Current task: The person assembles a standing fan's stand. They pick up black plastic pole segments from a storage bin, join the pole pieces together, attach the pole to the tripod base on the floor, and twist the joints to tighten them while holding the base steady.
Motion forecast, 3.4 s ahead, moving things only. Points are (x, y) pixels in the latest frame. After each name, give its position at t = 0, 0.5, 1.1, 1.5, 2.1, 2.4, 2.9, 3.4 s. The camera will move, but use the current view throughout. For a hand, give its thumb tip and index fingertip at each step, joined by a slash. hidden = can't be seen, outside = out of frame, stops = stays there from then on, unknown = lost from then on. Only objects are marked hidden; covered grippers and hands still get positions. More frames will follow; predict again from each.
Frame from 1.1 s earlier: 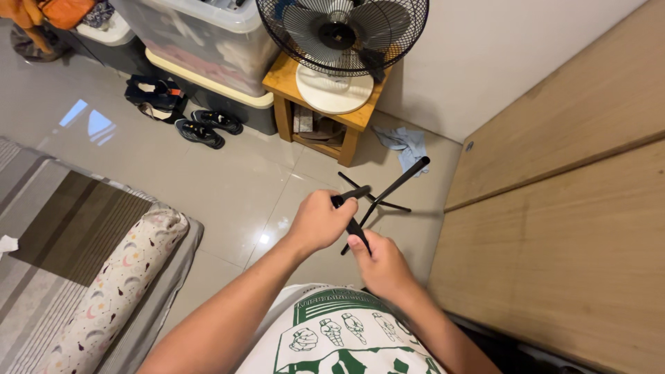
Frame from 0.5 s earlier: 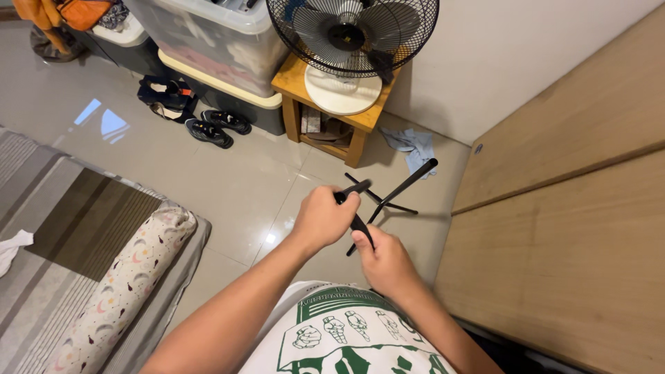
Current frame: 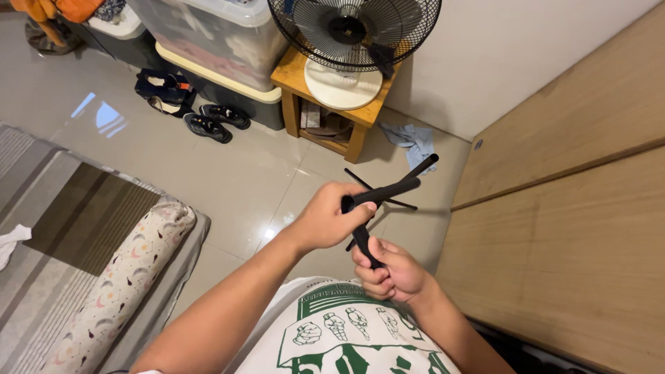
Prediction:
black pole segment with side prongs: (355, 212) (353, 205) (350, 200) (353, 200) (348, 198) (345, 198) (344, 201) (315, 195)
left hand: (371, 205)/(366, 213) (362, 192)/(349, 206) (356, 186)/(346, 205) (368, 186)/(358, 200) (358, 183)/(349, 199) (358, 183)/(352, 199) (356, 187)/(354, 200) (324, 179)/(324, 192)
right hand: (370, 234)/(366, 260) (358, 229)/(366, 239) (359, 225)/(367, 233) (363, 228)/(362, 236) (359, 226)/(361, 224) (361, 229)/(354, 234) (362, 223)/(355, 240) (337, 221)/(333, 235)

